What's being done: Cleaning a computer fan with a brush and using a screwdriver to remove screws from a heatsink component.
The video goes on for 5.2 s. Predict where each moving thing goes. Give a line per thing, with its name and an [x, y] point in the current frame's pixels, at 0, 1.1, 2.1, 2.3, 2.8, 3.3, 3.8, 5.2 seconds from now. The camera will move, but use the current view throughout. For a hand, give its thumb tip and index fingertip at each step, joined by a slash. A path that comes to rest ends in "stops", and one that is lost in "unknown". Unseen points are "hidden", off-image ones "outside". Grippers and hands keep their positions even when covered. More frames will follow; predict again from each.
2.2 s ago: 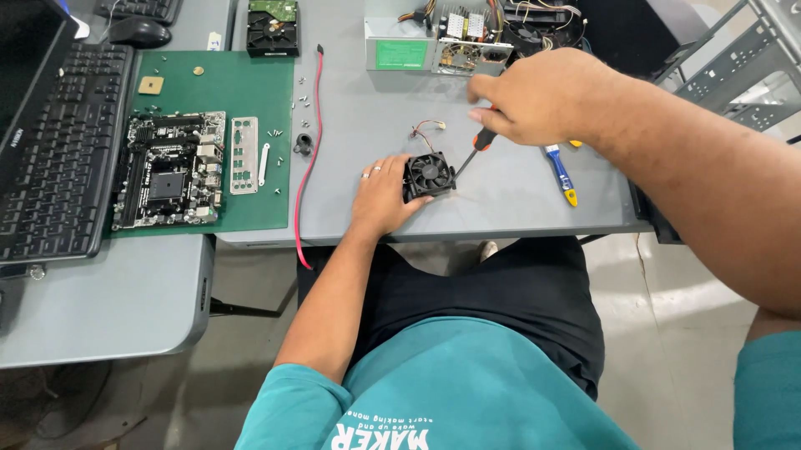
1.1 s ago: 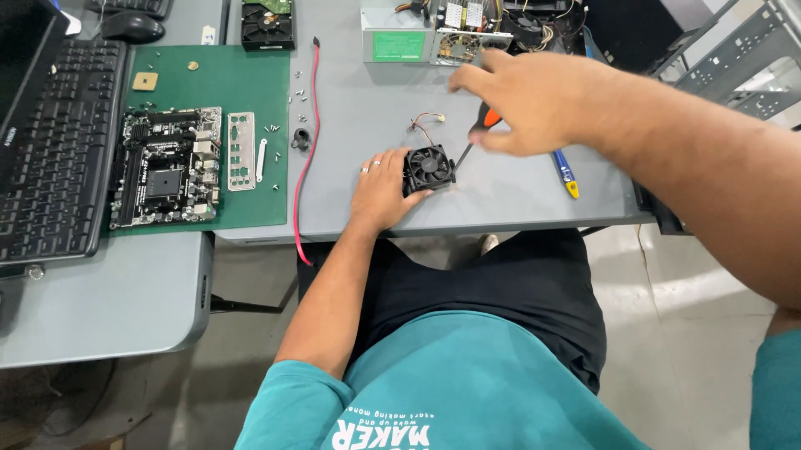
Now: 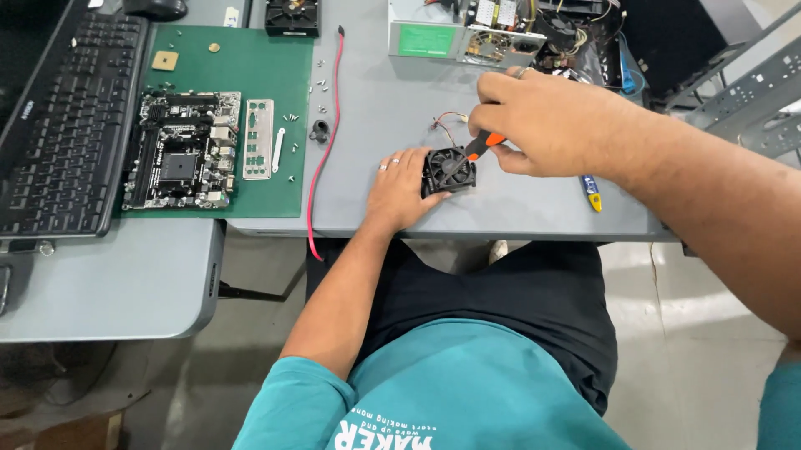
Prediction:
orange and black screwdriver: [477, 148] [457, 144] [463, 156] [472, 143] [469, 145] [473, 131] [460, 125] [448, 114]
right hand: [499, 154]/[488, 132] [489, 138]/[444, 121] [461, 142]/[473, 119] [471, 161]/[458, 104] [496, 144]/[471, 138] [493, 136]/[484, 115] [482, 128]/[477, 105] [467, 108]/[429, 49]

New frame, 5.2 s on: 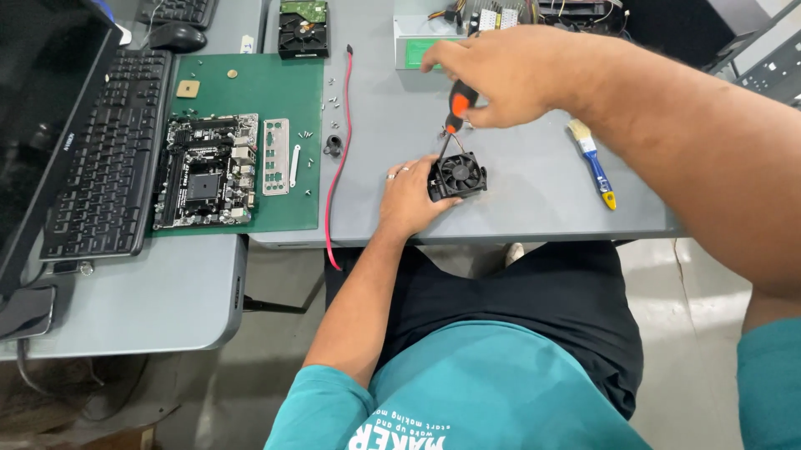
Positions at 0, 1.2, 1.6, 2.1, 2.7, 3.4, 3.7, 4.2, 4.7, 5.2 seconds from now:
orange and black screwdriver: [454, 121] [456, 123] [454, 124] [467, 126] [475, 129] [522, 111] [516, 114] [505, 119] stops
right hand: [472, 114]/[433, 61] [480, 123]/[426, 107] [477, 128]/[434, 100] [462, 112]/[478, 82] [494, 132]/[483, 115] [550, 108]/[533, 91] [546, 109]/[528, 95] [502, 83]/[514, 77] [491, 86]/[502, 64] [503, 81]/[495, 64]

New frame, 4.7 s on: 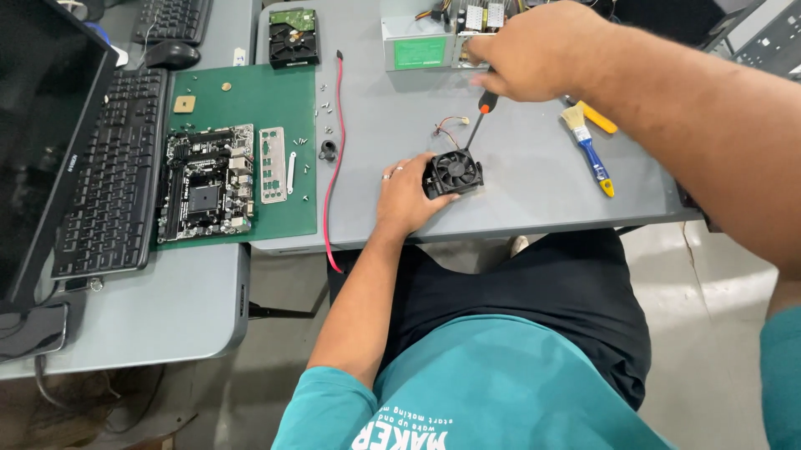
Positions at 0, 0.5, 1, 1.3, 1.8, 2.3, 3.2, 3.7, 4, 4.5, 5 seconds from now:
orange and black screwdriver: [484, 108] [488, 107] [483, 107] [485, 109] [487, 106] [487, 106] [494, 98] [520, 110] [510, 154] [514, 149] [541, 150]
left hand: [458, 196]/[435, 157] [458, 197]/[434, 158] [459, 196]/[435, 159] [458, 196]/[434, 159] [458, 196]/[436, 159] [459, 196]/[435, 159] [458, 199]/[435, 159] [461, 193]/[431, 152] [469, 198]/[448, 155] [475, 198]/[457, 156] [476, 200]/[459, 162]
right hand: [474, 80]/[485, 57] [486, 74]/[478, 58] [492, 95]/[470, 68] [474, 78]/[496, 63] [484, 78]/[489, 54] [516, 104]/[473, 73] [535, 69]/[505, 77] [547, 102]/[543, 89] [532, 175]/[533, 159] [531, 183]/[541, 157] [583, 152]/[584, 146]

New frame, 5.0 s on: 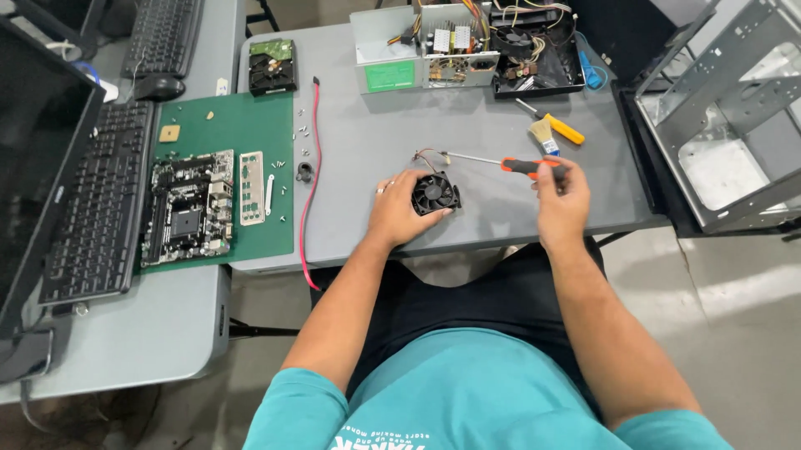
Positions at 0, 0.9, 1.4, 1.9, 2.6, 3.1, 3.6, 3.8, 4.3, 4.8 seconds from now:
orange and black screwdriver: [506, 164] [476, 147] [447, 134] [446, 131] [437, 133] [449, 133] [545, 149] [534, 171] stops
small black cooling fan: [433, 193] [432, 194] [428, 193] [425, 193] [425, 191] [424, 191] [422, 183] [417, 170] [402, 161] [384, 148]
left hand: [446, 215]/[429, 179] [444, 220]/[427, 177] [443, 213]/[425, 177] [441, 211]/[423, 177] [443, 210]/[423, 173] [442, 209]/[421, 172] [439, 199]/[420, 164] [428, 168]/[421, 163] [390, 134]/[410, 175] [370, 121]/[400, 150]
right hand: [545, 165]/[546, 159] [500, 119]/[502, 115] [439, 126]/[457, 103] [439, 112]/[442, 73] [464, 130]/[424, 84] [462, 120]/[459, 102] [606, 133]/[595, 143] [583, 167]/[560, 175] [591, 170]/[571, 180] [590, 172]/[569, 180]

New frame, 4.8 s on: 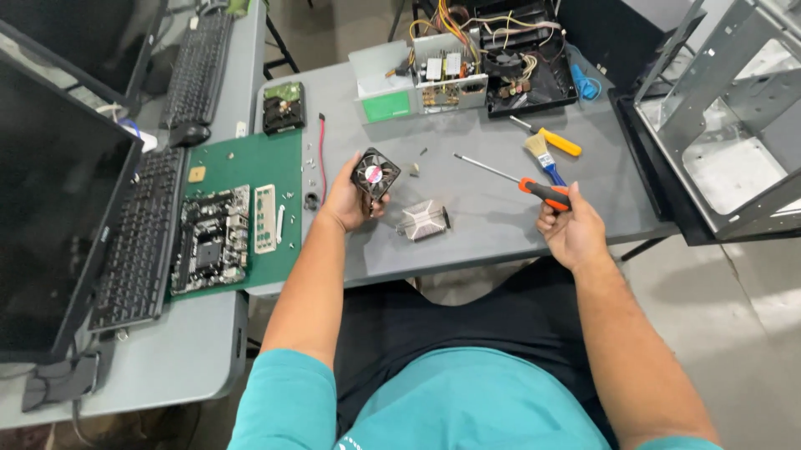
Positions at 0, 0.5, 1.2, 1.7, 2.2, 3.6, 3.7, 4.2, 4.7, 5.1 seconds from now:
orange and black screwdriver: [522, 184] [523, 184] [527, 182] [527, 183] [548, 175] [560, 169] [559, 169] [557, 163] [548, 156] [550, 151]
small black cooling fan: [374, 174] [376, 175] [384, 170] [381, 161] [377, 102] [513, 169] stops
left hand: [359, 151]/[390, 174] [369, 151]/[383, 187] [375, 148]/[389, 183] [368, 140]/[388, 171] [341, 82]/[391, 95] [430, 186]/[415, 154] [439, 176]/[430, 145] [400, 168]/[405, 165] [396, 189]/[379, 161] [421, 166]/[432, 154]
right hand: [577, 183]/[556, 192] [577, 183]/[556, 193] [577, 183]/[561, 193] [578, 183]/[561, 194] [600, 185]/[577, 195] [602, 188]/[579, 206] [601, 188]/[577, 205] [599, 183]/[576, 203] [587, 172]/[567, 188] [588, 166]/[576, 186]

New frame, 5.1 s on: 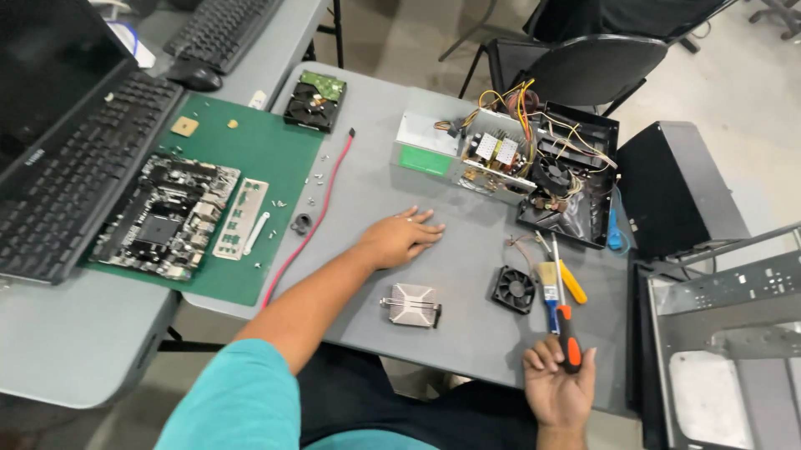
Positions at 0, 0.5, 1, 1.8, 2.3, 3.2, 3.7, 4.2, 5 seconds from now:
orange and black screwdriver: [563, 310] [559, 305] [556, 302] [555, 298] [523, 304] [503, 312] [469, 308] [461, 307] [461, 300]
metal heatsink retention clip: [413, 305] [413, 305] [413, 305] [413, 305] [415, 302] [417, 245] [424, 237] stops
small black screw: [439, 250] [439, 250] [405, 232] [406, 239] [407, 244] hidden hidden hidden hidden
left hand: [427, 244]/[443, 236] [383, 274]/[386, 238] [397, 247]/[401, 229] [409, 240]/[412, 225] [407, 340]/[411, 274] [415, 334]/[401, 288] [410, 334]/[408, 286] [414, 334]/[406, 288] [306, 225]/[302, 220]
right hand: [593, 347]/[573, 361] [591, 340]/[561, 318] [586, 337]/[556, 303] [585, 334]/[556, 303] [560, 340]/[546, 328] [538, 347]/[528, 333] [482, 341]/[492, 327] [463, 341]/[479, 331] [478, 342]/[502, 326]

